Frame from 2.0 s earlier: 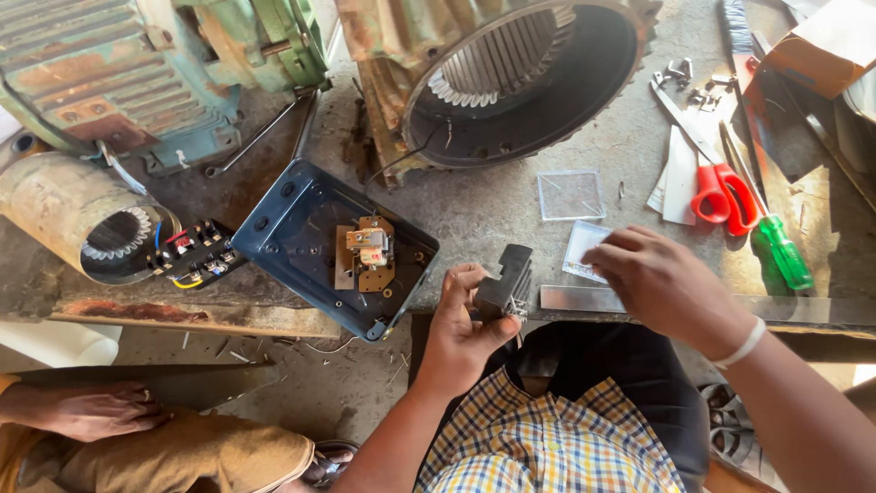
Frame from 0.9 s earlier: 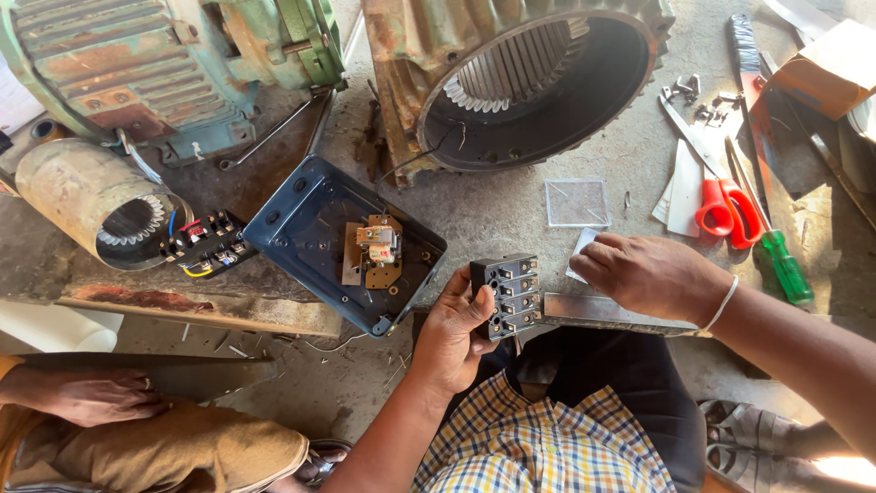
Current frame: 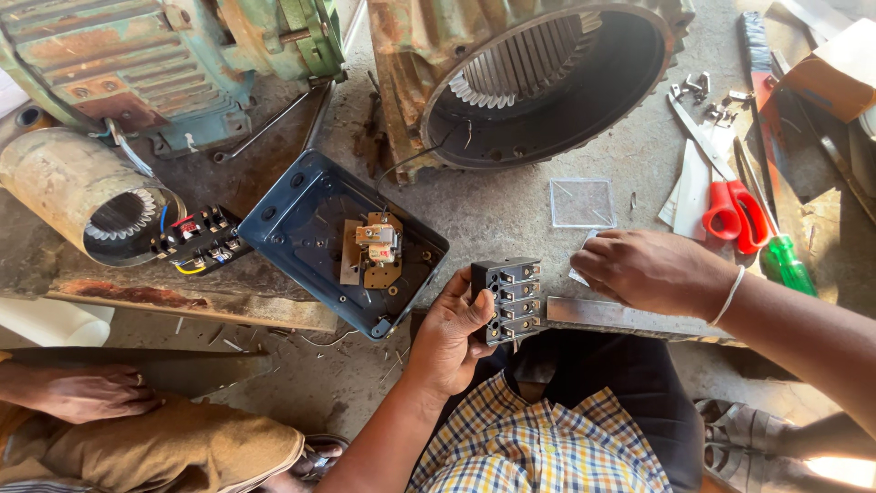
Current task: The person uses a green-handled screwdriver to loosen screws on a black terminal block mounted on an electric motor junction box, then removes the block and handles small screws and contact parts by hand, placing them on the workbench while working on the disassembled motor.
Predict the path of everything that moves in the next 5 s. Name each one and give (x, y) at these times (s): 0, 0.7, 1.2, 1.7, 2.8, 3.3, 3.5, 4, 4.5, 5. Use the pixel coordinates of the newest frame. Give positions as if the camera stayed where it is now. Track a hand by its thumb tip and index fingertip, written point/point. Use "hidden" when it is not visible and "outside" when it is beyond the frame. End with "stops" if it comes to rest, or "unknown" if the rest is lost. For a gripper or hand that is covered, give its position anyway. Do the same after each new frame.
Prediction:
black terminal block: (509, 299) (506, 293) (498, 289) (504, 286) (498, 299) (483, 286) stops
green-handled screwdriver: (777, 240) (777, 240) (777, 240) (777, 240) (783, 273) (632, 348) stops
small copper contact piece: hidden (533, 262) (515, 266) (495, 270) hidden hidden hidden hidden hidden hidden
right hand: (592, 285)/(581, 267) (547, 268)/(548, 262) (506, 281)/(507, 264) (521, 293)/(499, 264) (731, 306)/(758, 293) (674, 379)/(686, 357) (673, 382)/(681, 354) (674, 376)/(680, 347) (673, 370)/(678, 340) (669, 372)/(673, 341)

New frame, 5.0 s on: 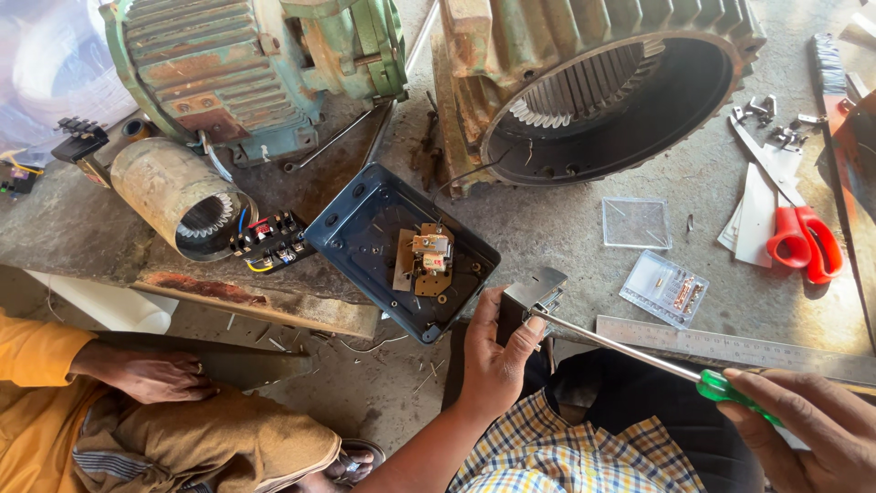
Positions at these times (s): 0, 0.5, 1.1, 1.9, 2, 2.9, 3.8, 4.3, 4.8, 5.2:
black terminal block: (532, 297) (530, 298) (520, 299) (517, 298) (517, 298) (525, 309) (544, 321) (542, 322) (539, 317) (537, 317)
green-handled screwdriver: (684, 374) (690, 392) (685, 391) (679, 387) (680, 383) (675, 392) (662, 337) (655, 341) (658, 363) (665, 348)
left hand: (535, 324)/(530, 296) (540, 327)/(530, 299) (531, 328)/(517, 305) (525, 330)/(511, 301) (525, 330)/(511, 301) (514, 323)/(513, 300) (506, 300)/(524, 301) (506, 301)/(517, 297) stops
right hand: (726, 406)/(731, 373) (724, 427)/(741, 396) (700, 428)/(723, 386) (689, 424)/(721, 383) (688, 424)/(715, 379) (697, 432)/(728, 395) (718, 360)/(735, 303) (674, 377)/(736, 353) (761, 395)/(704, 366) (711, 357)/(700, 329)

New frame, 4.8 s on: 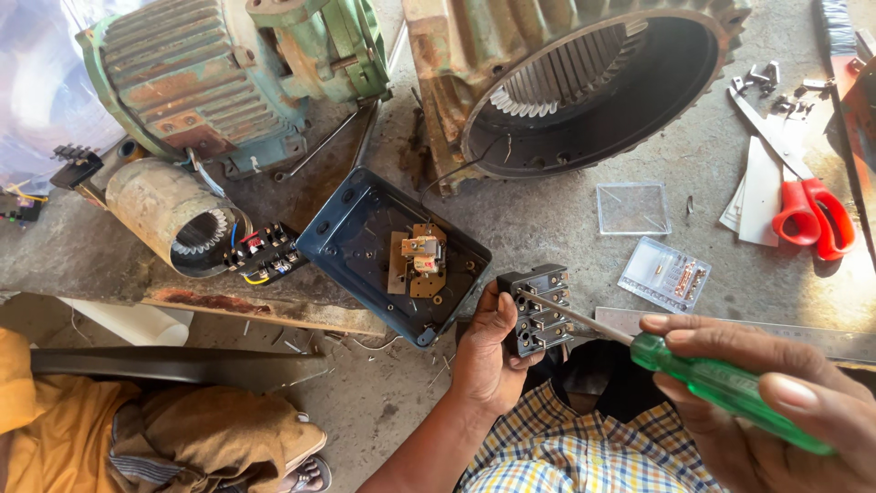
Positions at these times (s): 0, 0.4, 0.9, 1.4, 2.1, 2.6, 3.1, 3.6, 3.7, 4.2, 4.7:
black terminal block: (537, 310) (535, 310) (544, 312) (542, 314) (539, 313) (542, 269) (526, 272) stops
green-handled screwdriver: (654, 353) (658, 339) (639, 310) (619, 322) (637, 319) (707, 391) (649, 384) (635, 392) (650, 388) stops
left hand: (503, 298)/(515, 289) (503, 297)/(518, 285) (510, 305)/(520, 294) (508, 306)/(516, 292) (506, 306)/(512, 294) (548, 307)/(534, 280) (523, 309)/(510, 273) (526, 309)/(510, 266) (529, 311)/(514, 265) (537, 314)/(522, 278) (536, 308)/(525, 277)
right hand: (763, 381)/(705, 352) (710, 344)/(698, 315) (644, 341)/(693, 294) (610, 370)/(664, 332) (644, 372)/(667, 322) (754, 425)/(777, 396) (678, 422)/(699, 397) (664, 442)/(668, 389) (675, 428)/(689, 390) (663, 429)/(682, 389) (658, 443)/(653, 377)

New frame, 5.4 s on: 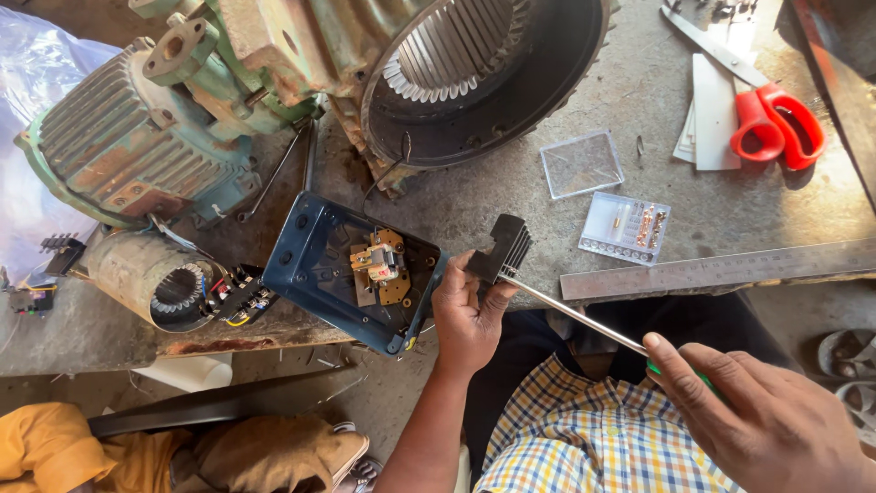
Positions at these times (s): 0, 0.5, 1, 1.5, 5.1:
black terminal block: (501, 249) (496, 249) (500, 254) (505, 256) (532, 221)
green-handled screwdriver: (637, 348) (630, 349) (623, 352) (627, 352) (821, 126)
left hand: (513, 287)/(494, 257) (508, 281)/(487, 252) (520, 277)/(489, 255) (522, 280)/(497, 257) (197, 401)/(196, 407)
right hand: (676, 404)/(654, 334) (672, 409)/(643, 340) (676, 424)/(633, 361) (693, 419)/(644, 367) outside

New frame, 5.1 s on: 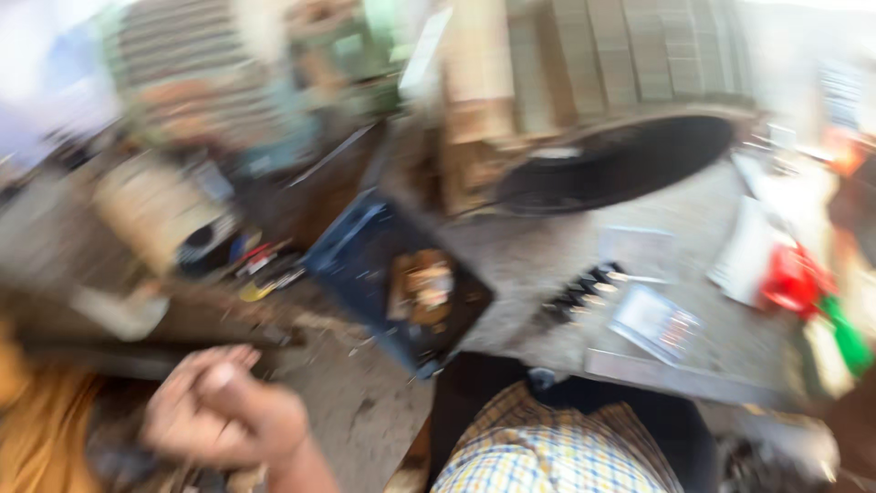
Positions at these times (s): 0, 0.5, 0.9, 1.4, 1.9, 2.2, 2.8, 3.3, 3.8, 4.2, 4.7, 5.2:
small metal contact with screw: hidden hidden hidden hidden (760, 175) (778, 169) (726, 295) (732, 243) (717, 258) (722, 264) (724, 255) (719, 264)
left hand: (213, 369)/(202, 372) (381, 367)/(377, 363) (572, 396)/(581, 377) (577, 371)/(576, 356) (577, 357)/(572, 347) (579, 355)/(575, 346) (741, 304)/(746, 288) (734, 239)/(729, 234) (715, 250)/(710, 253) (730, 256)/(727, 261) (727, 252)/(722, 248) (724, 256)/(727, 257)
right hand: (858, 368)/(867, 359) (858, 400)/(868, 401) (790, 392)/(784, 392) (870, 348)/(861, 352) (765, 174)/(761, 165) (787, 162)/(787, 158) (716, 310)/(716, 298) (742, 259)/(731, 246) (730, 272)/(729, 257) (730, 281)/(724, 266) (742, 272)/(733, 259) (727, 279)/(718, 268)

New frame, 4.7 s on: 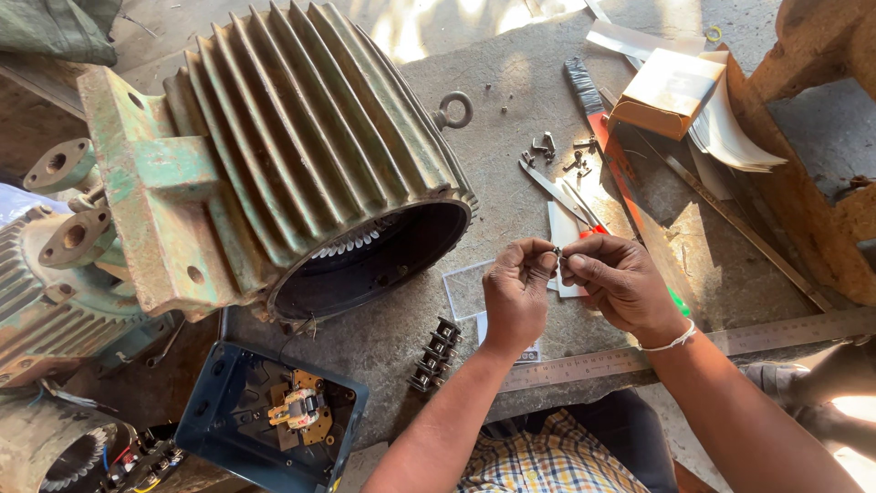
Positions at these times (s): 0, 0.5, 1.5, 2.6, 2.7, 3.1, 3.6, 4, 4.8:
small metal contact with screw: (558, 253) (558, 263) (568, 261) (563, 264) (563, 264) (561, 251) (560, 256) (544, 242) (545, 235)
left hand: (553, 253)/(552, 250) (552, 259)/(554, 259) (562, 262)/(562, 254) (556, 259)/(555, 259) (552, 258)/(553, 263) (556, 244)/(555, 263) (551, 242)/(561, 251) (531, 228)/(550, 251) (532, 222)/(552, 258)
right hand: (582, 260)/(572, 250) (575, 270)/(566, 262) (586, 266)/(576, 237) (582, 269)/(571, 257) (581, 270)/(568, 254) (577, 257)/(560, 249) (569, 265)/(563, 248) (554, 255)/(546, 241) (556, 250)/(551, 243)

